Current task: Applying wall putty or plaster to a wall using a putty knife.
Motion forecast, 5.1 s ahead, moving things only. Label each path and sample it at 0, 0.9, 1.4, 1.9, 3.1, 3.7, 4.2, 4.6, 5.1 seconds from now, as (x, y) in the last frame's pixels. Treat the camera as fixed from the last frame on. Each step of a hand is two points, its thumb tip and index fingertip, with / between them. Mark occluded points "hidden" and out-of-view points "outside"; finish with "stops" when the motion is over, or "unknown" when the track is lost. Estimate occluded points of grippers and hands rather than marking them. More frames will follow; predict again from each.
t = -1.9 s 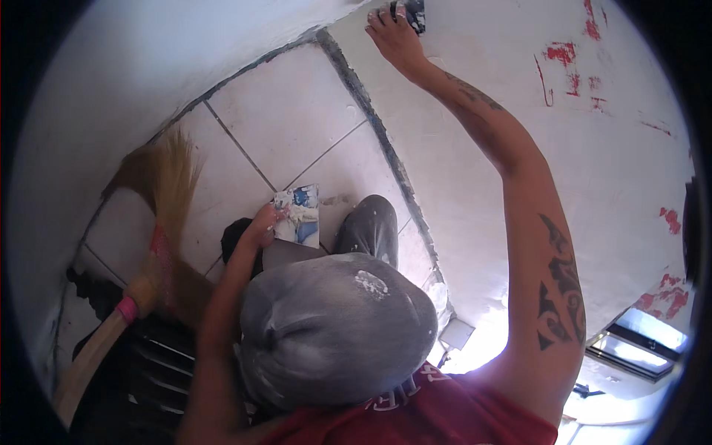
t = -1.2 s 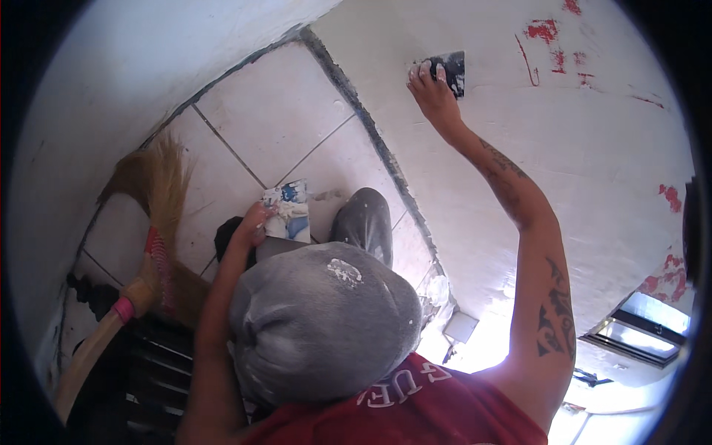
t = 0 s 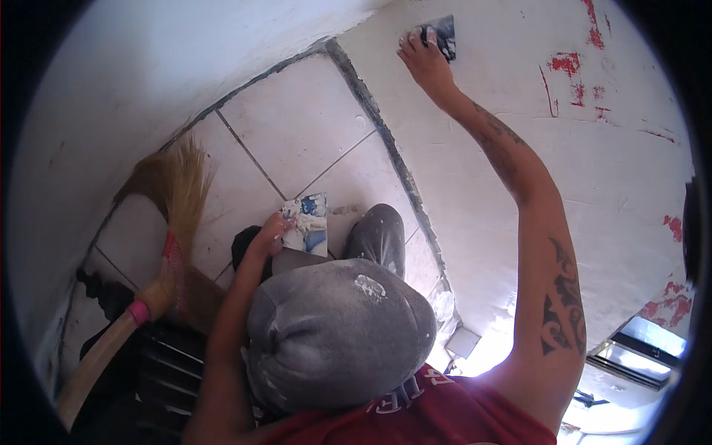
dark metal putty scraper: (434, 40) (399, 18) (427, 64) (429, 168) (350, 164) (341, 170) (439, 91) (446, 13) outside
blue putty-covered scraper: (304, 225) (305, 223) (302, 224) (312, 202) (316, 136) (308, 135) (308, 209) (311, 225) (315, 224)
left hand: (297, 224)/(300, 218) (294, 227)/(299, 219) (291, 228)/(296, 224) (297, 199)/(304, 191) (313, 124)/(318, 131) (303, 124)/(306, 136) (301, 198)/(305, 198) (305, 227)/(310, 223) (301, 235)/(306, 228)
right hand: (413, 61)/(409, 47) (375, 40)/(370, 29) (411, 81)/(404, 68) (428, 189)/(418, 169) (373, 180)/(350, 154) (357, 190)/(331, 170) (444, 116)/(441, 81) (421, 30)/(412, 19) (428, 17)/(419, 7)

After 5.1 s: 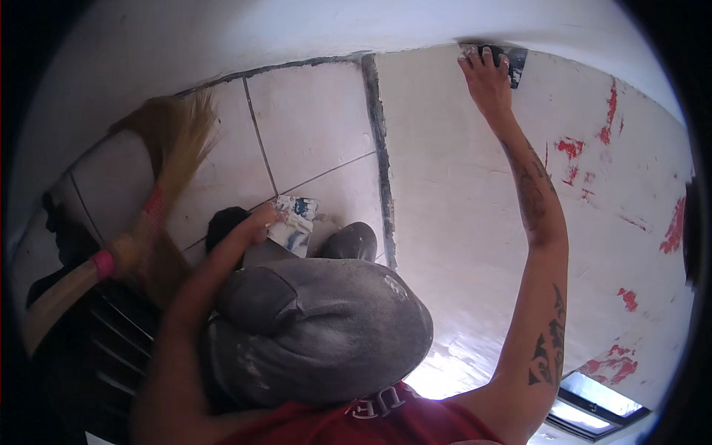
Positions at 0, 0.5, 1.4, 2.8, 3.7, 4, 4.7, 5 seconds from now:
dark metal putty scraper: (501, 65) (505, 87) (474, 60) (393, 180) (377, 173) (357, 168) (465, 156) (496, 78)
blue putty-covered scraper: (293, 224) (290, 222) (290, 224) (354, 138) (329, 144) (334, 144) (307, 190) (296, 212)
left hand: (276, 230)/(283, 225) (272, 228)/(278, 224) (284, 220)/(288, 215) (351, 130)/(359, 136) (330, 128)/(326, 143) (337, 127)/(328, 141) (299, 185)/(299, 189) (283, 221)/(291, 213)
right hand: (471, 71)/(467, 59) (474, 93)/(472, 81) (448, 68)/(445, 60) (392, 201)/(395, 169) (388, 200)/(380, 166) (372, 189)/(358, 161) (481, 178)/(484, 142) (480, 85)/(474, 69)

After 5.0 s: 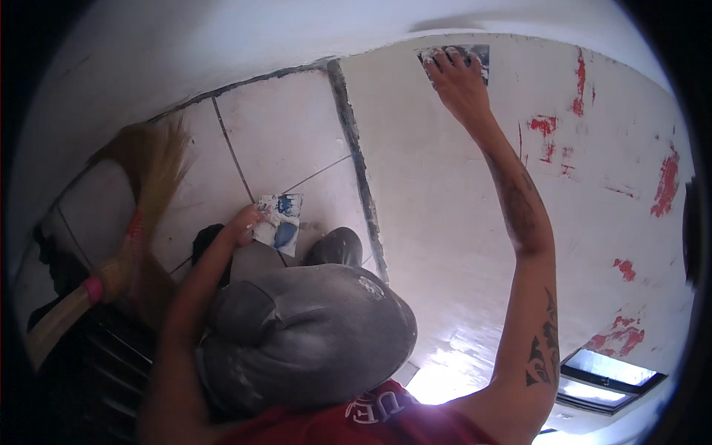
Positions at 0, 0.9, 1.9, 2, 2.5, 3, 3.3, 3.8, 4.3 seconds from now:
dark metal putty scraper: (458, 65) (456, 78) (431, 55) (431, 56) (440, 75) (455, 137) (415, 77) (418, 71) (437, 158)
right hand: (443, 74)/(435, 59) (433, 91)/(430, 81) (408, 69)/(405, 58) (408, 68)/(405, 58) (416, 88)/(413, 78) (430, 145)/(428, 132) (395, 91)/(390, 79) (396, 85)/(392, 74) (413, 167)/(410, 152)

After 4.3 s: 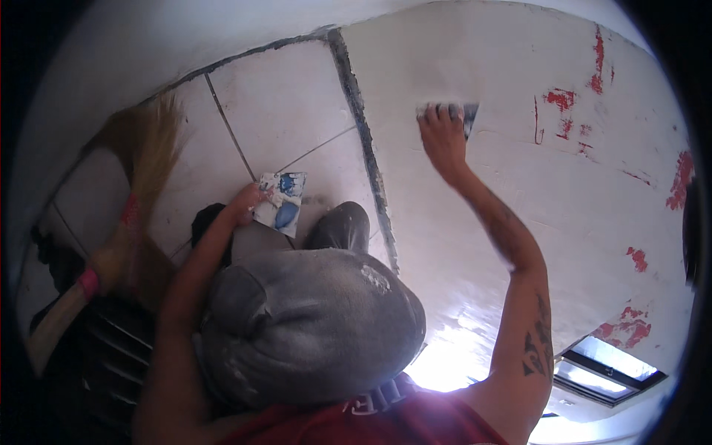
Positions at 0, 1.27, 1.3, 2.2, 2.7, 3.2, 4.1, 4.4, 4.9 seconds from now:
dark metal putty scraper: (453, 120) (380, 142) (375, 142) (307, 155) (328, 134) (369, 156) (476, 34) (482, 53) (492, 103)
blue putty-covered scraper: (279, 201) (338, 102) (335, 101) (288, 108) (304, 117) (301, 91) (287, 199) stops
left hand: (266, 207)/(274, 196) (327, 103)/(336, 92) (324, 102)/(333, 92) (291, 89)/(290, 95) (308, 94)/(311, 102) (301, 74)/(298, 85) (274, 201)/(280, 192) (267, 209)/(277, 184) (267, 207)/(277, 186)
right hand: (427, 129)/(423, 113) (384, 167)/(389, 134) (381, 167)/(383, 133) (329, 174)/(315, 153) (348, 157)/(331, 130) (381, 162)/(382, 135) (455, 47)/(449, 37) (457, 65)/(454, 54) (466, 106)/(463, 95)

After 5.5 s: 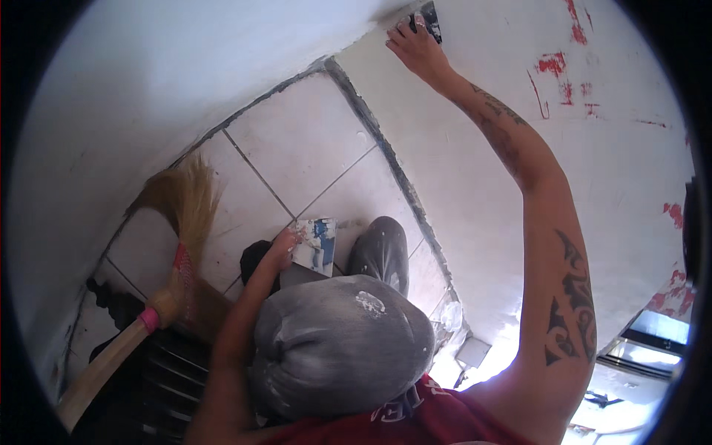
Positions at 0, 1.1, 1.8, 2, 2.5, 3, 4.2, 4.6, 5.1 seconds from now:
dark metal putty scraper: (422, 26) (452, 101) (401, 27) (404, 27) (413, 36) (449, 97) (370, 189) (325, 196) (371, 177)
blue putty-covered scraper: (313, 245) (312, 243) (313, 248) (312, 248) (312, 247) (308, 247) (329, 177) (296, 178) (283, 177)
left hand: (299, 252)/(304, 242) (304, 250)/(308, 241) (299, 257)/(306, 241) (298, 259)/(305, 244) (303, 260)/(307, 248) (293, 255)/(301, 245) (314, 164)/(318, 160) (292, 164)/(295, 171) (274, 164)/(279, 167)
right hand: (403, 48)/(397, 39) (427, 125)/(421, 114) (390, 51)/(382, 40) (390, 50)/(385, 39) (397, 61)/(391, 52) (433, 119)/(428, 108) (374, 206)/(374, 169) (346, 212)/(328, 188) (388, 196)/(377, 166)

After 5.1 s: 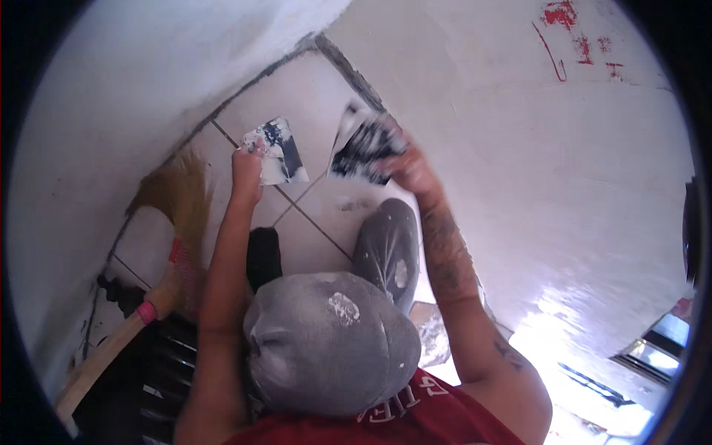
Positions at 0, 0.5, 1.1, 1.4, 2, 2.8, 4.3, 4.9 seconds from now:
dark metal putty scraper: (366, 146) (485, 80) (498, 97) (441, 58) (454, 62) (393, 15) (359, 168) (346, 158)
blue putty-covered scraper: (275, 154) (312, 226) (313, 229) (312, 228) (311, 230) (312, 229) (303, 148) (293, 160)
left hand: (264, 142)/(270, 144) (301, 219)/(305, 216) (303, 231)/(307, 219) (299, 235)/(305, 222) (302, 223)/(306, 221) (299, 232)/(305, 220) (289, 139)/(294, 131) (274, 141)/(286, 145)
right hand: (386, 165)/(372, 133) (488, 97)/(470, 62) (479, 118)/(472, 102) (420, 86)/(406, 74) (435, 85)/(427, 73) (369, 44)/(362, 33) (362, 197)/(359, 154) (364, 176)/(349, 147)

